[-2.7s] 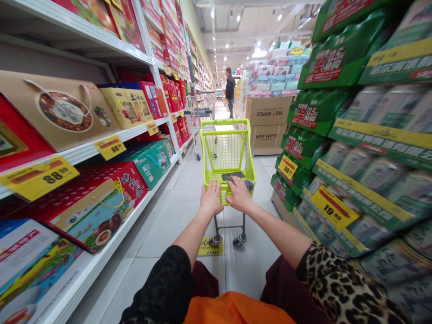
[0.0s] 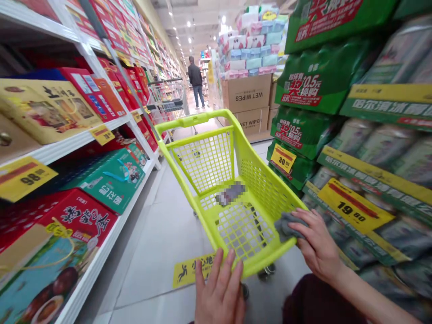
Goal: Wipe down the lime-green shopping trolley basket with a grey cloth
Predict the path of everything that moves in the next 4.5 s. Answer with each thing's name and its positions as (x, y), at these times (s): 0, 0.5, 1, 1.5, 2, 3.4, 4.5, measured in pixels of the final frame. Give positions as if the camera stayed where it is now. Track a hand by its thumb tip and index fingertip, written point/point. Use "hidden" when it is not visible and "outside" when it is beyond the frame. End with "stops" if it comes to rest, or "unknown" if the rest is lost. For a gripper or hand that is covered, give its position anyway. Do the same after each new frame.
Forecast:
lime-green shopping trolley: (229, 196) (218, 185) (221, 183) (222, 183) (222, 183) (213, 182) (221, 181)
grey cloth: (289, 226) (223, 222) (233, 210) (232, 210) (229, 208) (241, 203) (254, 206)
left hand: (238, 287)/(238, 260) (211, 260)/(211, 228) (209, 248)/(210, 216) (207, 249)/(209, 213) (203, 248)/(208, 213) (217, 251)/(215, 214) (205, 254)/(210, 217)
right hand: (299, 236)/(287, 226) (225, 239)/(219, 223) (235, 223)/(230, 208) (235, 223)/(230, 208) (234, 226)/(227, 210) (242, 217)/(240, 202) (250, 216)/(249, 203)

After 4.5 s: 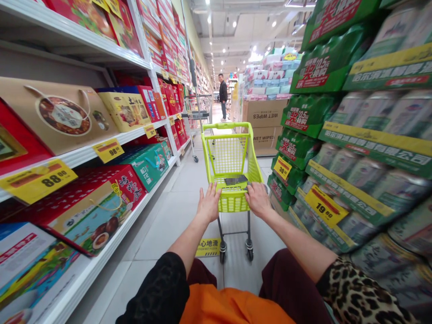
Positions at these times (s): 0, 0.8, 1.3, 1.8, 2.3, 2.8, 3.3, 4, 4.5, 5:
grey cloth: (250, 188) (242, 186) (230, 186) (242, 192) (241, 186) (240, 186) (234, 187) (243, 190) (233, 186) (243, 188)
left hand: (214, 210)/(220, 190) (216, 208)/(221, 188) (215, 210)/(221, 188) (215, 209)/(220, 189) (216, 209)/(221, 189) (212, 206)/(221, 190) (222, 208)/(226, 190) (232, 204)/(237, 187) (221, 198)/(226, 182) (231, 202)/(236, 187)
right hand: (246, 193)/(247, 187) (243, 197)/(241, 186) (231, 199)/(229, 188) (229, 201)/(229, 188) (238, 200)/(237, 187) (242, 200)/(240, 187) (234, 203)/(234, 189) (242, 201)/(242, 187) (233, 201)/(232, 187) (243, 199)/(243, 184)

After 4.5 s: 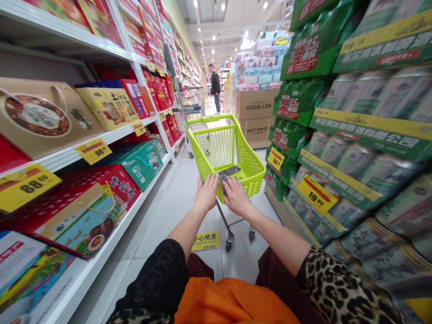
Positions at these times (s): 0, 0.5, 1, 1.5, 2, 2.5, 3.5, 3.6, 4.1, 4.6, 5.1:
lime-green shopping trolley: (224, 159) (223, 160) (223, 160) (222, 160) (219, 161) (214, 163) (214, 165) (214, 165) (213, 166) (213, 167) (220, 166)
grey cloth: (223, 180) (234, 182) (240, 181) (249, 175) (236, 175) (238, 179) (238, 176) (241, 176) (241, 176) (241, 179) (244, 179)
left hand: (212, 193)/(217, 177) (222, 196)/(227, 181) (225, 199)/(232, 182) (226, 200)/(231, 182) (220, 205)/(225, 184) (214, 206)/(220, 185) (215, 203)/(217, 185) stops
right hand: (225, 195)/(223, 181) (234, 192)/(234, 178) (240, 192)/(241, 176) (248, 189)/(249, 172) (242, 179)/(235, 169) (242, 186)/(239, 175) (236, 187)/(236, 176) (239, 184)/(238, 175) (240, 182)/(239, 176) (240, 182)/(240, 182) (245, 185)/(241, 178)

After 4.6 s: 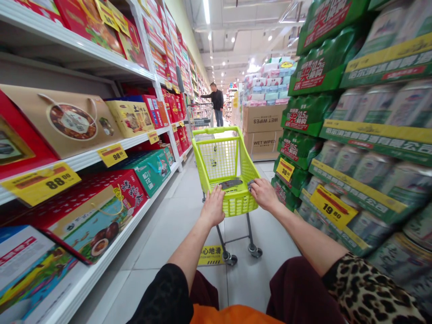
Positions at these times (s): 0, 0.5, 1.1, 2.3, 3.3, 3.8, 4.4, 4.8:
grey cloth: (252, 185) (254, 185) (248, 185) (249, 185) (223, 201) (223, 217) (224, 208) (223, 208)
left hand: (220, 212)/(224, 193) (223, 211)/(225, 191) (216, 212)/(221, 190) (220, 214)/(225, 193) (209, 212)/(218, 192) (219, 216)/(221, 212) (225, 218)/(226, 210) (223, 216)/(224, 202)
right hand: (251, 188)/(250, 189) (256, 192)/(252, 185) (250, 193)/(245, 185) (252, 192)/(246, 186) (225, 212)/(218, 209) (226, 217)/(216, 212) (230, 214)/(221, 206) (229, 213)/(220, 206)

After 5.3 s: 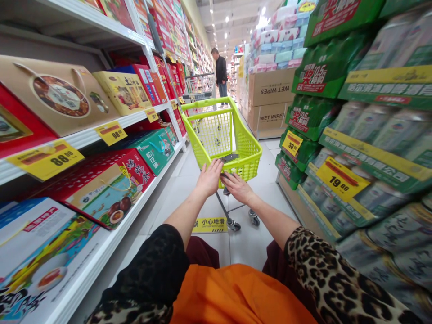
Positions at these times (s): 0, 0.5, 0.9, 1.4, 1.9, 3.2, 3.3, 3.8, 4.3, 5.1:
lime-green shopping trolley: (221, 145) (218, 145) (216, 145) (212, 145) (208, 147) (217, 148) (218, 148) (217, 150) (216, 151) (221, 148)
grey cloth: (226, 184) (232, 172) (233, 185) (223, 180) (220, 186) (229, 189) (226, 186) (217, 191) (228, 186) (242, 189)
left hand: (215, 177)/(223, 163) (215, 179)/(222, 163) (218, 175)/(223, 162) (210, 177)/(219, 165) (202, 181)/(211, 167) (202, 178)/(214, 167) (206, 178)/(214, 164) (216, 182)/(221, 183) (233, 186)/(231, 189) (224, 182)/(233, 168)
right hand: (228, 187)/(220, 182) (236, 175)/(228, 167) (236, 187)/(228, 182) (228, 181)/(218, 176) (222, 193)/(213, 190) (233, 197)/(223, 192) (231, 192)/(221, 186) (220, 190)/(211, 182) (232, 193)/(223, 184) (246, 194)/(238, 187)

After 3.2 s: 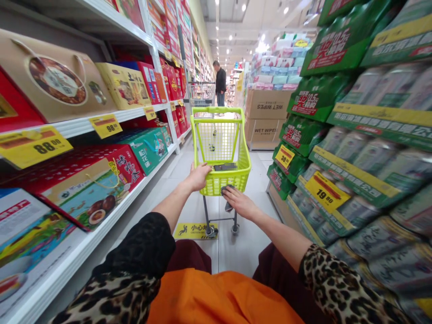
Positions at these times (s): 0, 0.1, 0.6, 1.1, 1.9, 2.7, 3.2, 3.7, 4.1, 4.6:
grey cloth: (227, 193) (225, 190) (218, 194) (228, 190) (240, 194) (237, 191) (232, 187) (222, 181) (221, 191) (218, 191)
left hand: (203, 180)/(215, 171) (207, 181)/(216, 168) (218, 185)/(223, 187) (234, 190)/(233, 193) (224, 185)/(234, 173) (221, 184)/(229, 168) (210, 185)/(219, 168) (203, 193)/(214, 177) (201, 200)/(209, 184) (201, 203)/(206, 185)
right hand: (230, 201)/(222, 196) (230, 196)/(221, 190) (221, 193)/(213, 184) (232, 197)/(224, 188) (243, 199)/(236, 192) (241, 196)/(235, 187) (236, 192)/(228, 186) (227, 188)/(218, 181) (224, 195)/(216, 190) (220, 197)/(212, 194)

